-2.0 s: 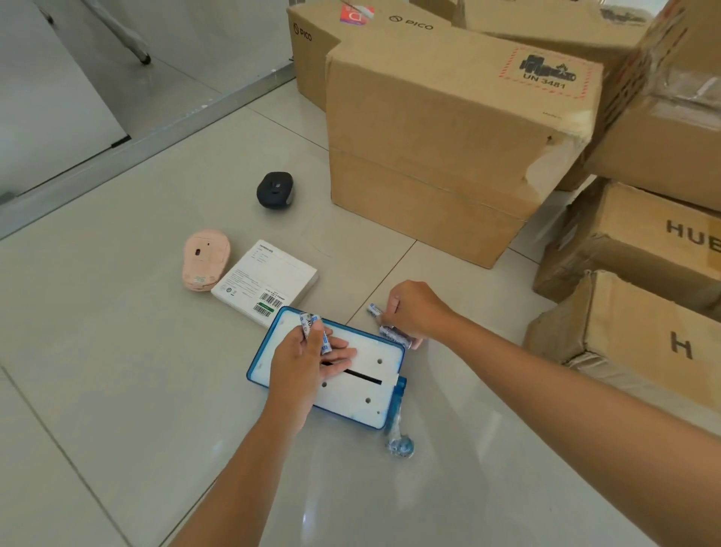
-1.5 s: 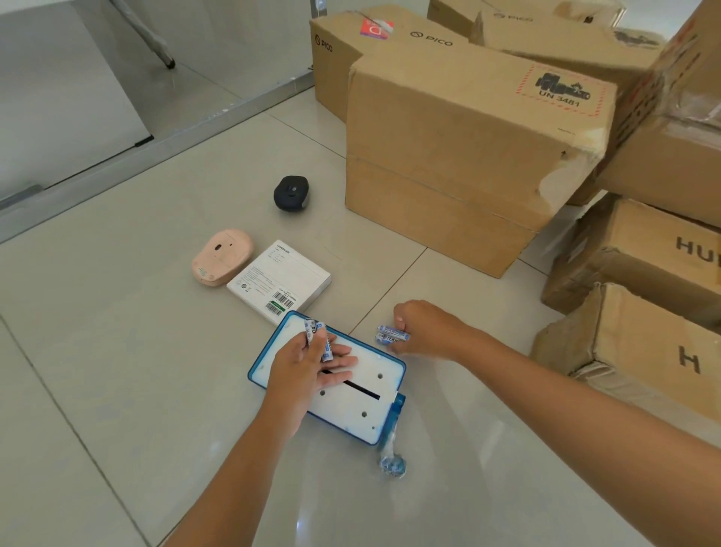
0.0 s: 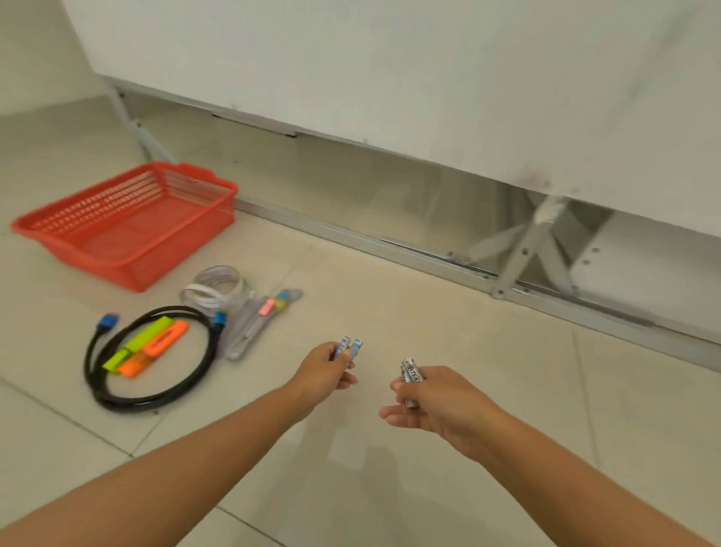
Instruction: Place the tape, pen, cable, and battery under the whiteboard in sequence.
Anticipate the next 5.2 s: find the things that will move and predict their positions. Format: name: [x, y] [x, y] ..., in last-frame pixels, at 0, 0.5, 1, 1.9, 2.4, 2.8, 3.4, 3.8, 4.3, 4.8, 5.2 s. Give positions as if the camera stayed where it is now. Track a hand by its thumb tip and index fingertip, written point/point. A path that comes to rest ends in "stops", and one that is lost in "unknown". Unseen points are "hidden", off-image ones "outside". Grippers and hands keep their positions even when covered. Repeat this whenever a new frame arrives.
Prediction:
bunch of blue-white batteries: [348, 348] [186, 322] [171, 338] hidden hidden hidden hidden hidden hidden [171, 340] [171, 340]
bunch of blue-white batteries: [411, 380] [245, 340] [188, 341] stops
blue and white plastic case: outside outside outside outside outside outside outside outside outside [516, 385] [312, 336]
left hand: [344, 348]/[353, 356] [188, 322]/[195, 327] [175, 338]/[180, 332] [535, 377]/[553, 348] outside outside outside outside outside [486, 354]/[475, 317] [275, 313]/[278, 318]
right hand: [396, 387]/[392, 390] [229, 342]/[225, 340] [188, 342]/[191, 342] [601, 421]/[583, 407] outside outside outside outside outside [572, 410]/[571, 404] [354, 321]/[370, 326]

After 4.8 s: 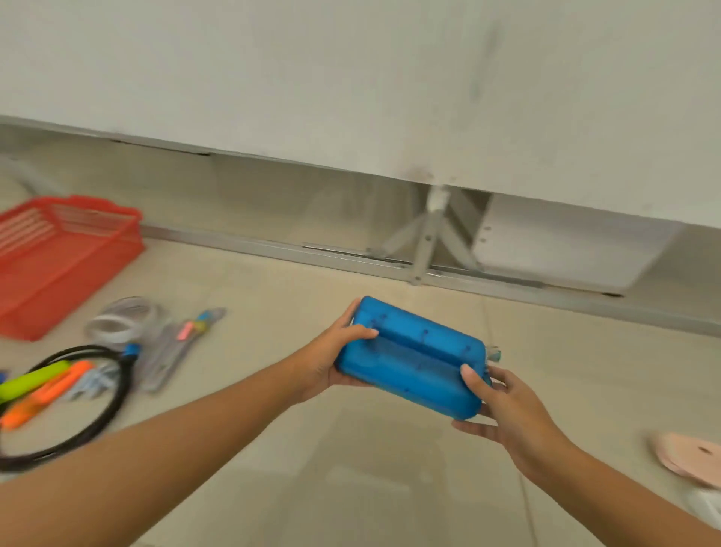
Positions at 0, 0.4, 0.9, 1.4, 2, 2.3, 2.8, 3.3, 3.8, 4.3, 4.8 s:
blue and white plastic case: [413, 356] [239, 351] [193, 273] [172, 272] [174, 265] [167, 271] stops
pink computer mouse: [689, 457] [689, 457] [689, 457] [689, 457] [689, 457] [689, 457] [689, 457] [689, 457] [706, 463] [684, 429] [560, 355]
black computer mouse: outside outside outside outside outside outside outside outside outside outside [629, 378]
left hand: [381, 334]/[376, 303] [184, 334]/[192, 339] [136, 274]/[143, 286] [140, 265]/[127, 290] [152, 269]/[114, 287] [227, 262]/[198, 251] [531, 358]/[522, 322] [704, 473]/[717, 442] [710, 475]/outside [685, 405]/[689, 421] [550, 319]/[550, 348]
right hand: [460, 368]/[467, 364] [268, 327]/[287, 330] [210, 350]/[236, 346] [166, 273]/[178, 271] [193, 315]/[195, 295] [234, 316]/[229, 281] [555, 430]/[541, 377] outside outside outside [632, 380]/[637, 360]

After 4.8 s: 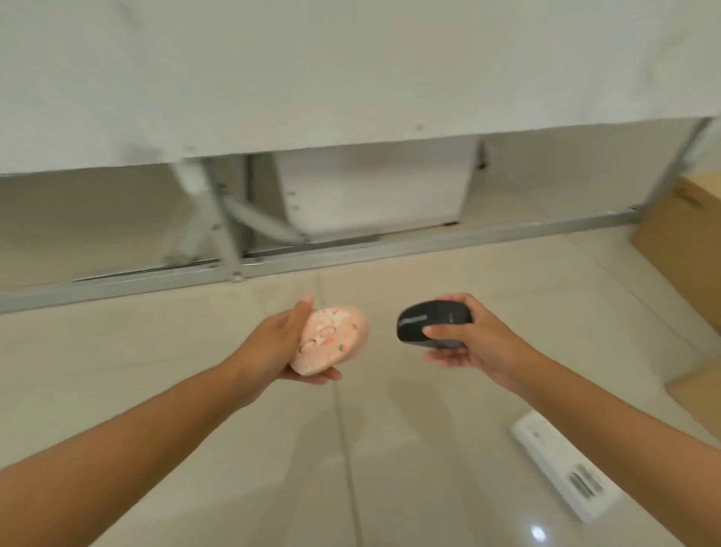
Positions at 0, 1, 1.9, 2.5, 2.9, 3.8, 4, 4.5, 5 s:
pink computer mouse: [329, 338] outside outside outside stops
black computer mouse: [434, 324] outside outside hidden hidden hidden hidden outside outside
small flat white box: [567, 465] [567, 465] [567, 465] [567, 465] [567, 465] [551, 445] [524, 440] [220, 360] outside
left hand: [312, 298]/[334, 328] outside outside [70, 288]/[43, 214] [355, 332]/[336, 272] [529, 441]/[502, 390] [493, 423]/[474, 383] [195, 329]/[216, 352] outside
right hand: [423, 332]/[431, 305] outside outside [114, 336]/[143, 269] [400, 380]/[426, 325] [549, 487]/[602, 433] [541, 459]/[560, 452] [267, 358]/[243, 338] outside

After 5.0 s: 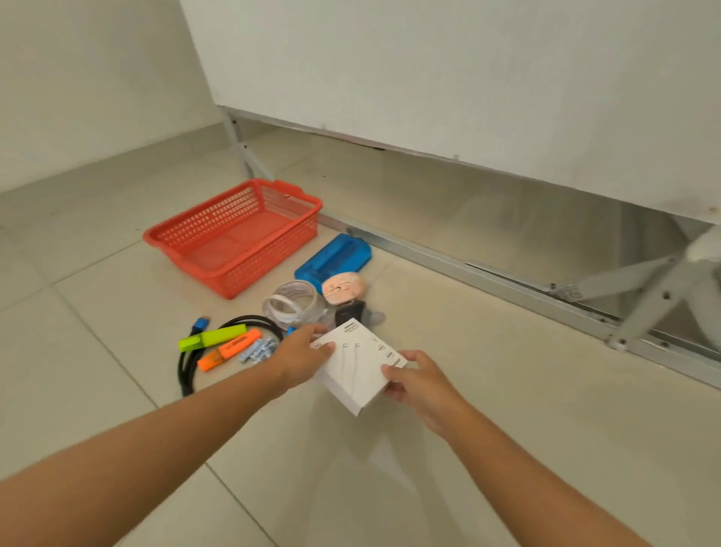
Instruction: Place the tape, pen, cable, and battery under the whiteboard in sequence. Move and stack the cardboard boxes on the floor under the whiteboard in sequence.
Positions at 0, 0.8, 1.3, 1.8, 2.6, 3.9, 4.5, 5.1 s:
small flat white box: [357, 363] [313, 375] [295, 356] stops
left hand: [332, 338]/[331, 325] [345, 371]/[325, 314] [592, 346]/[583, 274] unknown
right hand: [383, 372]/[390, 359] [367, 369]/[396, 337] [606, 360]/[619, 335] unknown

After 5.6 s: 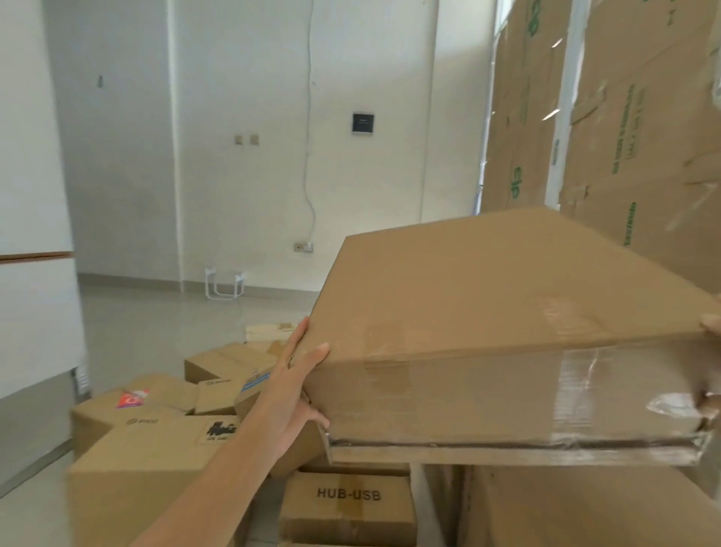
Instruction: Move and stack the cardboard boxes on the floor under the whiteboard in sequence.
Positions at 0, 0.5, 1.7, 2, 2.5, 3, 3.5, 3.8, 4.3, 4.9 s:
flat taped cardboard box: [507, 338] [322, 286] hidden hidden hidden hidden hidden hidden hidden hidden
large plain cardboard box: [591, 508] [591, 508] [591, 508] [591, 508] [591, 508] [591, 508] [591, 508] [591, 508] outside outside
left hand: [327, 347]/[311, 315] [113, 307]/[116, 274] unknown
right hand: [713, 226]/[697, 228] [483, 289]/[484, 298] unknown

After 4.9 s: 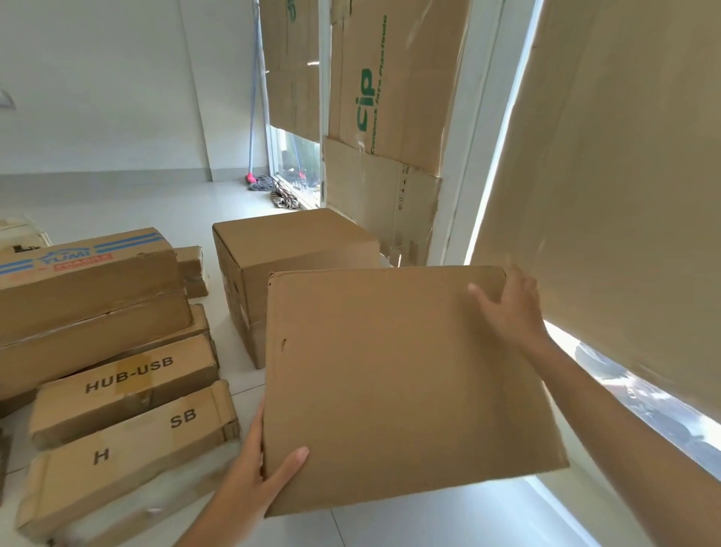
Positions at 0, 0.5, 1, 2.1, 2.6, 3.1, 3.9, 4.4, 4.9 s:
large plain cardboard box: [406, 389] [413, 428] [382, 408] hidden hidden hidden hidden hidden hidden
left hand: [310, 448]/[278, 387] [289, 302]/[275, 300] [211, 267]/[220, 282] unknown
right hand: [469, 285]/[509, 257] [519, 286]/[513, 300] [523, 283]/[487, 287] unknown

